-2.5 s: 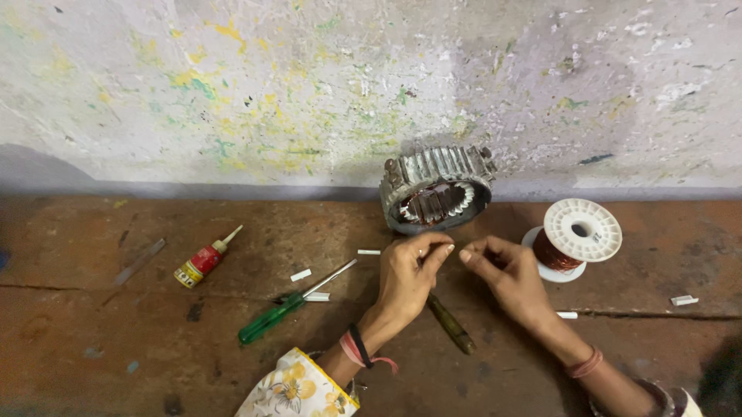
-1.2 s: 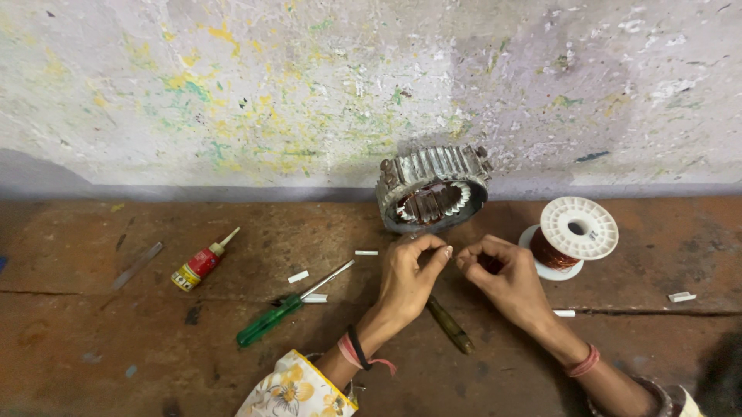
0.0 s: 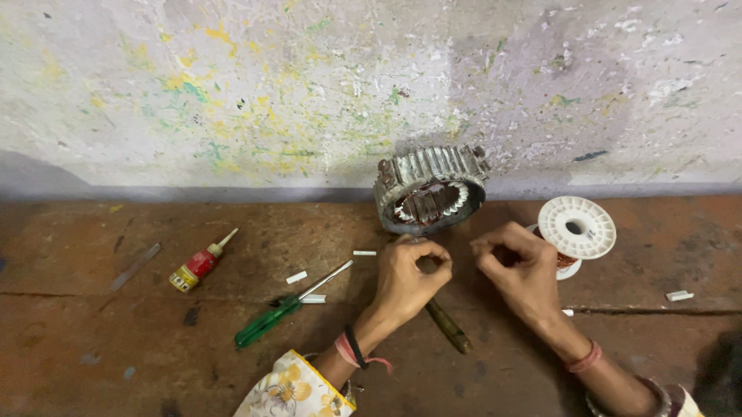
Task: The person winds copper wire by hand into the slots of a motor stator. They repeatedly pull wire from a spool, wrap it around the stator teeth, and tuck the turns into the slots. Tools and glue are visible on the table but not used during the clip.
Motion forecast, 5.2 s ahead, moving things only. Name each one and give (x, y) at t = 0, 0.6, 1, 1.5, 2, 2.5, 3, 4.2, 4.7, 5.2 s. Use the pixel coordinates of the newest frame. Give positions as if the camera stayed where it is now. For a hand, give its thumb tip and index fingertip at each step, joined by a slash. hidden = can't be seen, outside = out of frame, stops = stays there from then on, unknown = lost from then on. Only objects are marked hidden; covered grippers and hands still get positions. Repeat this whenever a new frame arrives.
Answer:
thin copper wire strand: (461, 250) (460, 246) (458, 245) (449, 255) (456, 251) (454, 252) (458, 265) (461, 252) (463, 255) (463, 240)
left hand: (448, 264)/(444, 259) (442, 252)/(445, 252) (438, 246)/(443, 244) (441, 249)/(445, 245) (445, 255)/(445, 248) (447, 255)/(445, 249) (450, 264)/(446, 261) (449, 256)/(445, 249) (456, 261)/(454, 255) (444, 252)/(443, 252)
right hand: (483, 253)/(475, 243) (479, 249)/(475, 244) (479, 250)/(473, 246) (452, 272)/(446, 261) (471, 254)/(467, 248) (467, 260)/(461, 249) (470, 265)/(465, 257) (476, 252)/(470, 251) (478, 249)/(471, 250) (493, 232)/(480, 232)

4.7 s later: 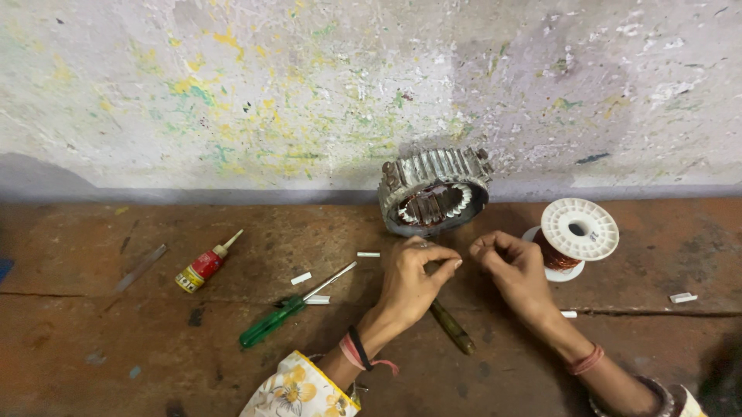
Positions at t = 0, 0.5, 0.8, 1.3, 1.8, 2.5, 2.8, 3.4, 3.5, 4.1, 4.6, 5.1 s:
left hand: (459, 262)/(457, 256) (448, 253)/(446, 253) (444, 247)/(445, 244) (453, 255)/(450, 248) (453, 262)/(452, 262) (449, 250)/(447, 248) (443, 244)/(440, 244) (446, 245)/(443, 246) (446, 245)/(443, 247) (452, 250)/(452, 252) (443, 246)/(448, 251) (439, 243)/(441, 249)
right hand: (481, 251)/(473, 252) (496, 233)/(482, 234) (471, 256)/(466, 255) (483, 244)/(479, 251) (490, 240)/(490, 232) (470, 261)/(467, 253) (484, 260)/(478, 258) (476, 259)/(470, 249) (486, 258)/(483, 244) (468, 265)/(466, 249) (469, 262)/(469, 247) (479, 264)/(476, 258)

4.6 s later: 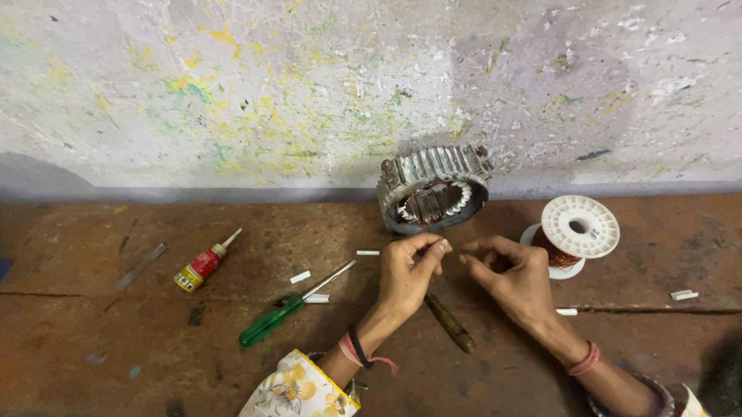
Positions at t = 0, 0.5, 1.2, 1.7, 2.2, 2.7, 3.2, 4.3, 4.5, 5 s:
thin copper wire strand: (457, 249) (459, 249) (447, 234) (457, 234) (465, 247) (449, 235) (461, 244) (452, 231) (435, 254) (448, 244)
left hand: (443, 245)/(447, 249) (439, 242)/(441, 247) (412, 231)/(419, 246) (415, 234)/(417, 235) (451, 251)/(449, 248) (385, 228)/(396, 240) (420, 251)/(410, 254) (425, 229)/(430, 228) (427, 230)/(431, 228) (421, 236)/(415, 234)
right hand: (469, 260)/(469, 245) (479, 262)/(475, 256) (493, 259)/(484, 228) (496, 235)/(492, 239) (481, 245)/(475, 255) (500, 230)/(495, 247) (504, 256)/(510, 224) (521, 246)/(522, 221) (507, 262)/(525, 241) (471, 255)/(479, 247)

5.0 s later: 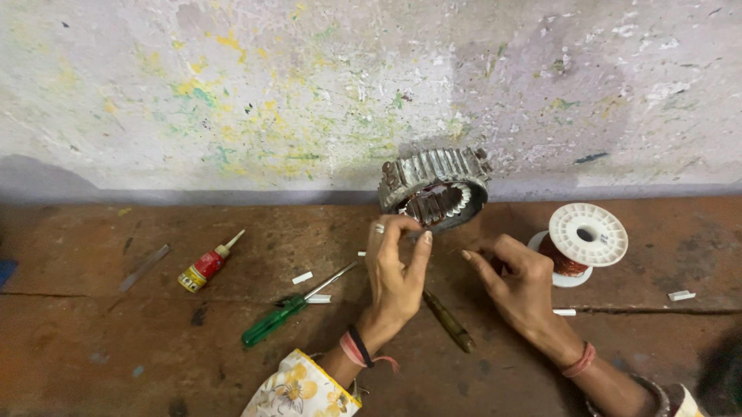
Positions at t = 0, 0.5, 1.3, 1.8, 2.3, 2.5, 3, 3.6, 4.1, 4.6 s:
thin copper wire strand: (449, 244) (458, 252) (459, 251) (460, 254) (461, 256) (463, 252) (467, 254) (465, 241) (469, 251) (465, 252)
left hand: (422, 236)/(416, 234) (450, 253)/(447, 249) (449, 258)/(446, 254) (454, 254)/(452, 243) (455, 259)/(453, 249) (451, 254)/(449, 251) (458, 256)/(459, 251) (448, 246)/(449, 247) (456, 256)/(453, 250) (461, 256)/(456, 248)
right hand: (471, 256)/(479, 247) (467, 258)/(471, 249) (469, 254)/(471, 242) (468, 261)/(473, 246) (469, 263)/(473, 250) (485, 251)/(490, 241) (482, 255)/(480, 243) (506, 237)/(486, 231) (484, 245)/(477, 248) (474, 252)/(469, 257)

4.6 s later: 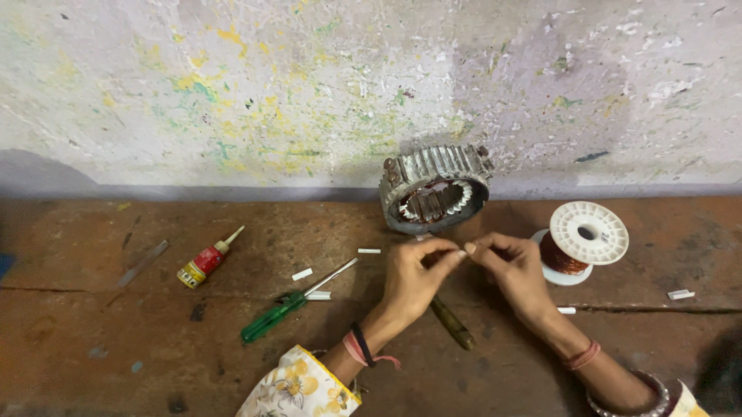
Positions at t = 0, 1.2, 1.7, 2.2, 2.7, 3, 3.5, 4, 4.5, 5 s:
thin copper wire strand: (465, 250) (466, 253) (461, 244) (464, 251) (455, 245) (453, 247) (464, 247) (486, 241) (484, 263) (478, 235)
left hand: (461, 254)/(456, 246) (459, 257)/(451, 235) (450, 245)/(441, 243) (456, 257)/(451, 250) (441, 242)/(439, 239) (434, 235)/(434, 238) (436, 234)/(433, 236) (447, 277)/(459, 228) (464, 277)/(461, 271) (439, 240)/(433, 244)
right hand: (474, 249)/(469, 255) (476, 249)/(469, 250) (472, 247)/(469, 255) (473, 247)/(466, 257) (469, 256)/(465, 250) (473, 259)/(470, 254) (507, 272)/(508, 282) (523, 242)/(511, 224) (513, 247)/(512, 222) (534, 229)/(536, 213)

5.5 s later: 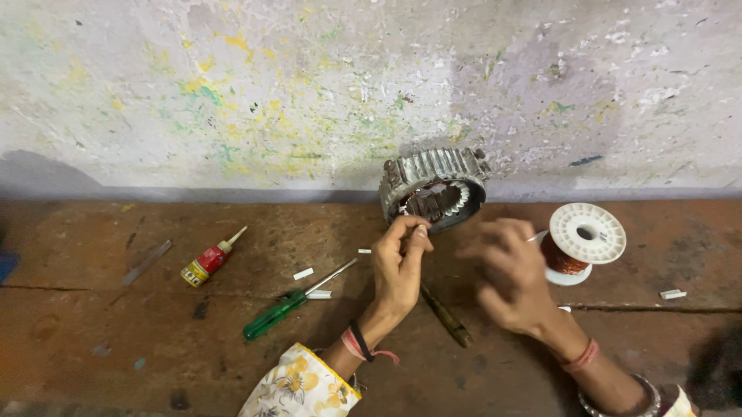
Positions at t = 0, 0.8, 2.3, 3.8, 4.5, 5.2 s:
thin copper wire strand: (446, 239) (462, 238) (457, 248) (452, 230) (471, 237) (450, 230)
left hand: (422, 228)/(428, 228) (430, 254)/(435, 244) (444, 241)/(445, 244) (386, 239)/(394, 235) (459, 255)/(461, 232) (406, 225)/(405, 227)
right hand: (486, 284)/(471, 253) (503, 240)/(493, 230) (471, 256)/(468, 251) (501, 226)/(505, 224) (480, 244)/(487, 237) (493, 233)/(501, 235)

